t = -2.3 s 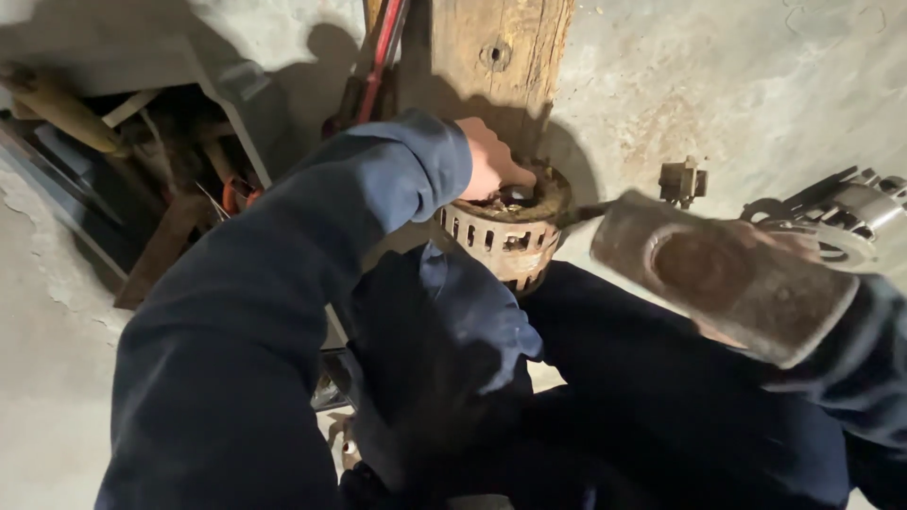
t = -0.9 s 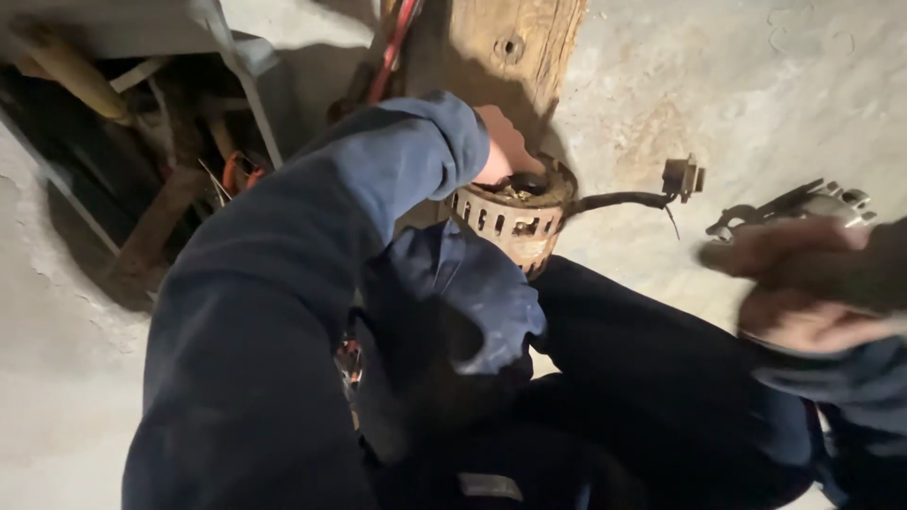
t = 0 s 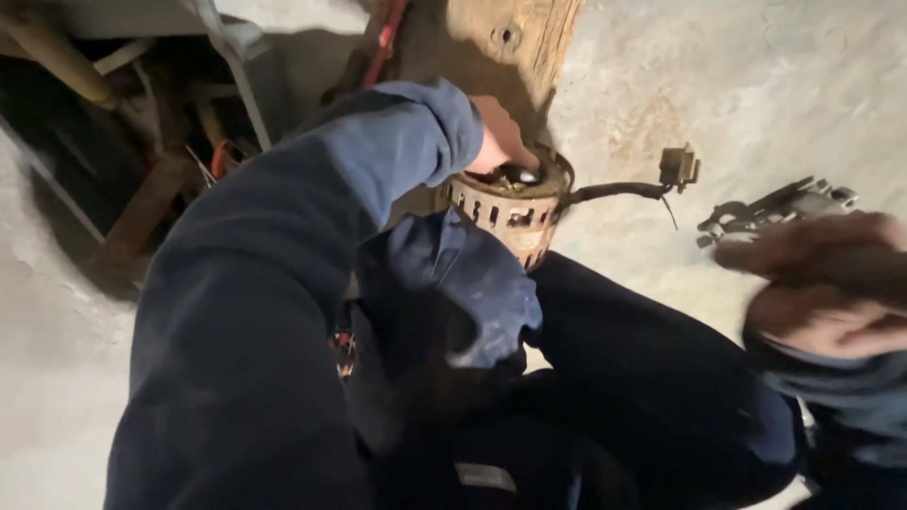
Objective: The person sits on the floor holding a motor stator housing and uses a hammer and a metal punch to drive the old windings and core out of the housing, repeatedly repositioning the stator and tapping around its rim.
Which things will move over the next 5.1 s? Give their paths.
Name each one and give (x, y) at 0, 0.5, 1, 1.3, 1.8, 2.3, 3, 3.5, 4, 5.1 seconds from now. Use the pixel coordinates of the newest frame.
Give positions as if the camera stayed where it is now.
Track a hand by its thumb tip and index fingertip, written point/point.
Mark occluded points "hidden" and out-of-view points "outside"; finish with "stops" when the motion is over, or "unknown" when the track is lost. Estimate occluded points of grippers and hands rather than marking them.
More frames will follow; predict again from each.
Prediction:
short sledge hammer with wooden handle: (867, 272) (801, 244) (622, 193) (801, 185) (724, 143) (711, 187) (624, 206) (624, 206) (624, 206) hidden
slotted motor stator housing with cable: (510, 207) (509, 207) (511, 209) (517, 203) (516, 200) (511, 183) (494, 160) (447, 157) (451, 156) (458, 174)
left hand: (493, 164)/(531, 171) (496, 166)/(528, 170) (498, 161)/(516, 166) (506, 160)/(533, 169) (509, 158)/(519, 164) (487, 152)/(527, 150) (475, 144)/(494, 119) (467, 123)/(486, 133) (482, 108)/(468, 141) (438, 29)/(427, 95)
right hand: (666, 242)/(677, 217) (690, 227)/(685, 207) (608, 229)/(618, 184) (735, 231)/(746, 208) (681, 202)/(708, 172) (688, 223)/(695, 210) (695, 225)/(709, 212) (459, 184)/(442, 134) (445, 189)/(465, 140) (468, 208)/(509, 165)

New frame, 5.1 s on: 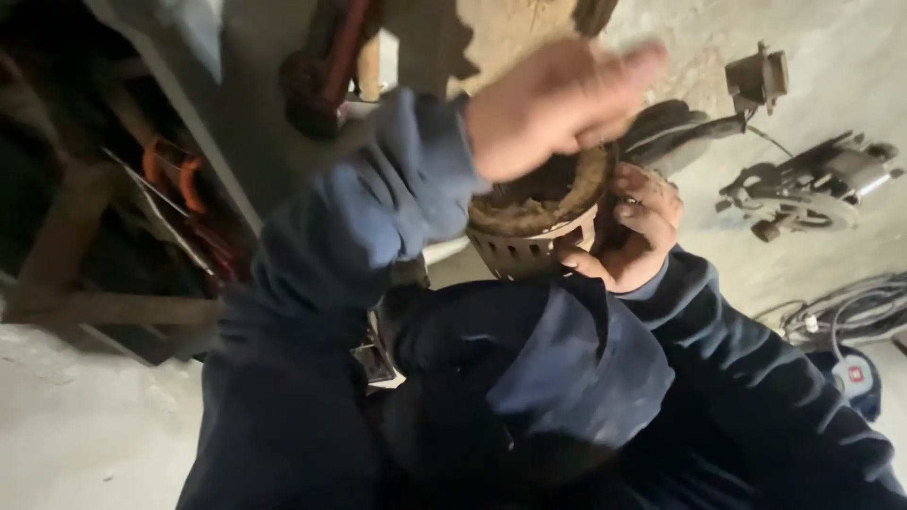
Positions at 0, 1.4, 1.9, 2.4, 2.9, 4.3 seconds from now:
slotted motor stator housing with cable: (546, 210) (538, 191) (546, 194) (544, 180) (569, 194) (595, 184)
left hand: (610, 73)/(549, 143) (563, 109)/(564, 123) (573, 157)/(574, 124) (571, 165)/(561, 145) (562, 144)/(550, 131) (560, 145)/(559, 115)
right hand: (562, 252)/(628, 209) (571, 244)/(625, 194) (767, 231)/(785, 204) (726, 279)/(730, 260) (748, 308)/(750, 290) (647, 234)/(637, 155)

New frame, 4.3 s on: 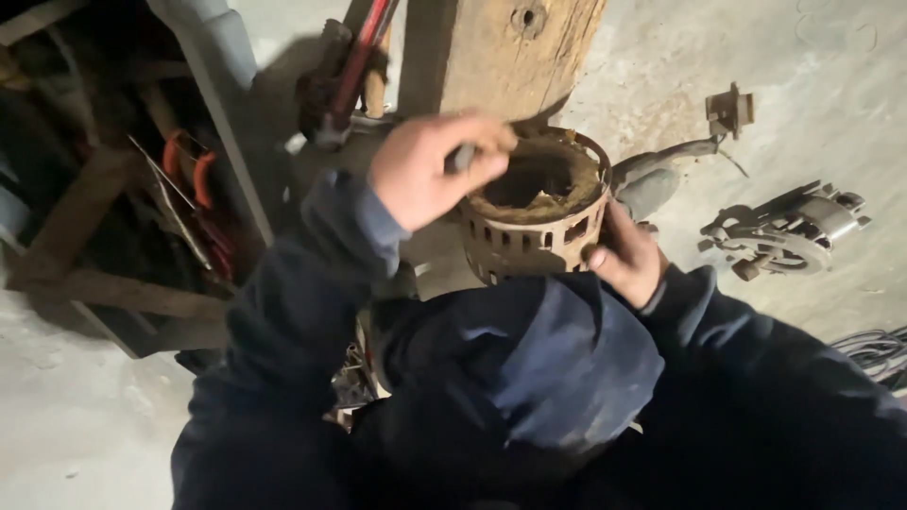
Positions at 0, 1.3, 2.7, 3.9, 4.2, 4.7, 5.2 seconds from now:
short sledge hammer with wooden handle: hidden hidden (743, 230) (743, 230) (756, 249) (769, 232) (900, 207)
slotted motor stator housing with cable: (539, 205) (524, 175) (648, 218) (636, 203) (616, 205) (609, 202) (588, 206)
metal punch: (462, 157) hidden (611, 121) (613, 151) (588, 145) (590, 163) (583, 162)
left hand: (505, 170)/(506, 144) (469, 194)/(453, 158) (663, 153)/(660, 148) (636, 165)/(623, 148) (611, 161)/(606, 146) (608, 173)/(606, 168) (592, 169)/(584, 164)
right hand: (594, 255)/(590, 185) (559, 227)/(567, 166) (804, 262)/(810, 255) (708, 293)/(719, 278) (717, 301)/(719, 288) (718, 297)/(720, 291) (766, 287)/(779, 273)

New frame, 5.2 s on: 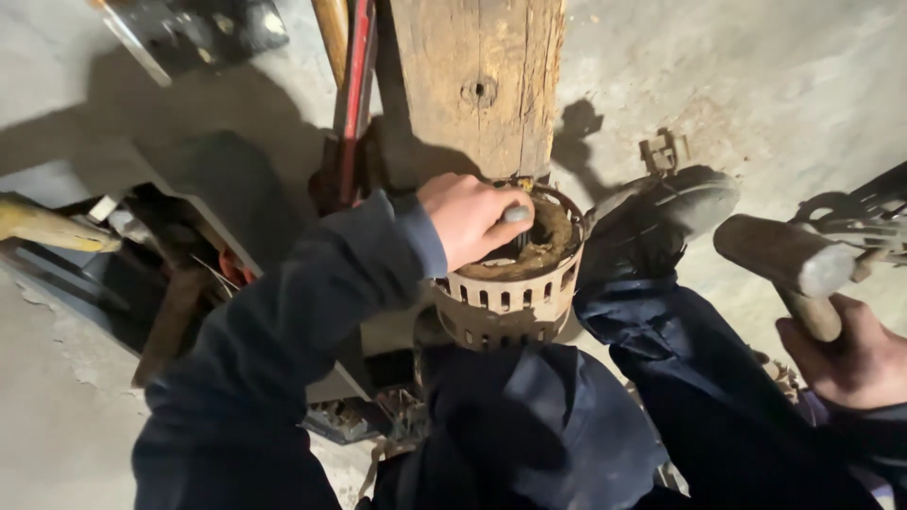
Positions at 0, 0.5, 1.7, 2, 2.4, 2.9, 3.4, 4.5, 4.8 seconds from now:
short sledge hammer with wooden handle: (794, 276) (740, 259) (582, 311) (889, 455) outside outside (894, 384) (540, 245) outside
slotted motor stator housing with cable: (510, 266) (505, 262) (486, 274) (492, 261) (490, 255) (489, 247) (486, 240) (480, 222) (480, 221)
metal punch: (516, 215) (507, 208) (505, 216) (504, 217) (499, 205) (497, 196) (489, 189) (482, 179) (480, 176)
left hand: (524, 222)/(519, 216) (522, 216)/(517, 211) (498, 229)/(516, 205) (497, 227)/(518, 199) (497, 216)/(506, 197) (491, 204)/(502, 178) (490, 204)/(502, 179) (484, 180)/(492, 163) (484, 179)/(491, 159)
right hand: (778, 321)/(793, 303) (733, 329)/(765, 273) (631, 316)/(644, 237) (705, 319)/(727, 281) (797, 325)/(794, 305) (823, 327)/(790, 323) (635, 282)/(652, 229) (605, 268)/(620, 201) (733, 275)/(772, 229)

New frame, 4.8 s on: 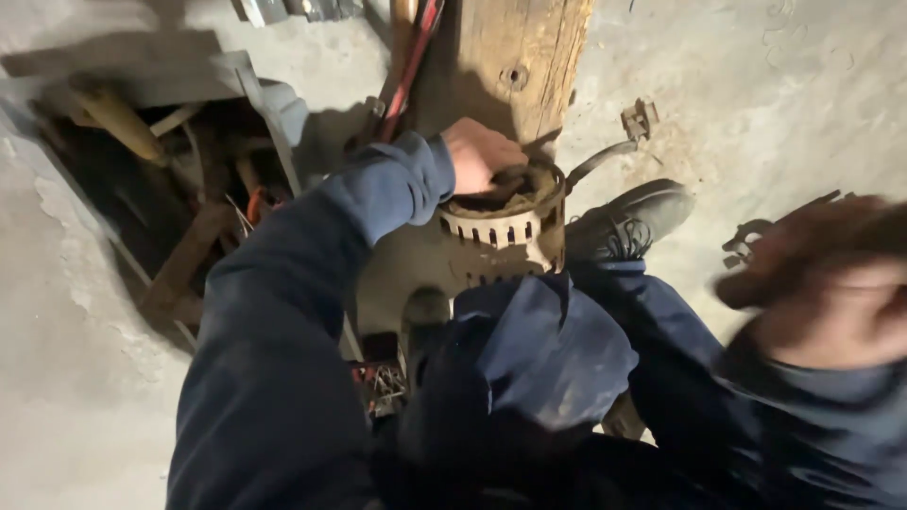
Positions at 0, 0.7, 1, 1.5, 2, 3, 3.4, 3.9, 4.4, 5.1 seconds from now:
short sledge hammer with wooden handle: (876, 248) (564, 162) (594, 137) (650, 128) (702, 111) (849, 126) (720, 209) (686, 261) (682, 262) (681, 256)
slotted motor stator housing with cable: (505, 220) (505, 221) (503, 221) (507, 221) (509, 219) (520, 212) (523, 233) (537, 239) (535, 244) (531, 245)
metal punch: (510, 180) (506, 171) (504, 168) (504, 173) (504, 172) (518, 183) (536, 189) (533, 206) (532, 216) (528, 217)
left hand: (514, 182)/(522, 166) (503, 169)/(510, 153) (500, 170)/(517, 156) (499, 174)/(510, 163) (509, 174)/(517, 164) (509, 199)/(519, 176) (538, 219)/(555, 194) (536, 230)/(550, 204) (529, 236)/(548, 212) (522, 240)/(543, 215)
right hand: (729, 269)/(763, 232) (598, 230)/(612, 166) (629, 219)/(650, 146) (661, 228)/(697, 148) (694, 215)/(739, 131) (808, 237)/(870, 156) (711, 272)/(715, 237) (684, 315)/(692, 285) (681, 321)/(690, 287) (680, 315)/(690, 279)

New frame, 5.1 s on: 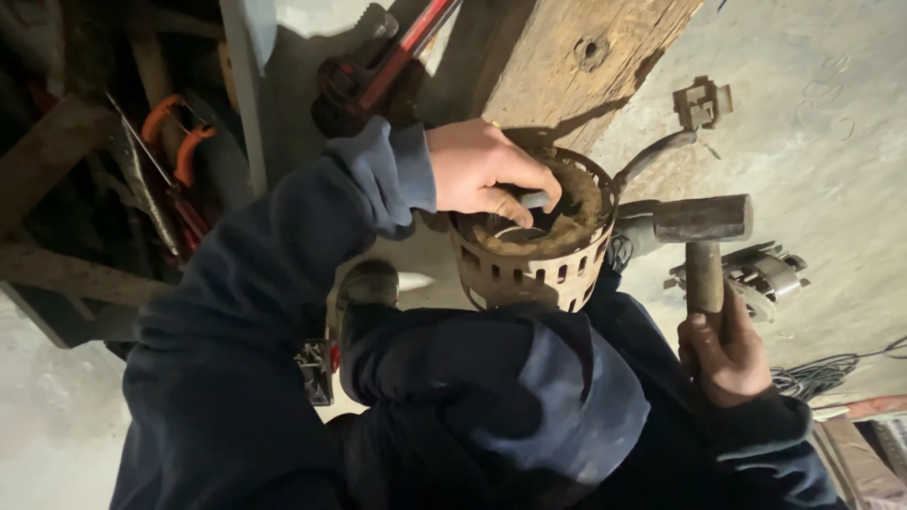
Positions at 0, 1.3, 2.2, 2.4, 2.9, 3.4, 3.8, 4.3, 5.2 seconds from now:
short sledge hammer with wooden handle: (703, 249) (704, 251) (704, 249) (701, 247) (699, 247) (719, 234) (616, 216) (845, 200) outside
slotted motor stator housing with cable: (536, 238) (541, 239) (538, 240) (537, 240) (530, 242) (532, 229) (525, 235) (530, 222) (522, 219)
metal punch: (534, 201) (536, 193) (538, 196) (536, 196) (532, 191) (537, 201) (542, 191) (548, 178) (540, 174)
left hand: (525, 231)/(554, 199) (531, 227)/(556, 200) (535, 233)/(550, 206) (533, 232)/(548, 206) (529, 225)/(543, 197) (524, 220)/(554, 189) (530, 210)/(554, 168) (533, 205)/(564, 166) (525, 203)/(553, 164)
right hand: (695, 319)/(709, 276) (698, 323)/(712, 279) (700, 319)/(712, 276) (700, 319)/(712, 274) (695, 319)/(709, 274) (710, 318)/(740, 264) (660, 301)/(668, 221) (819, 307)/(815, 268) outside/(857, 324)

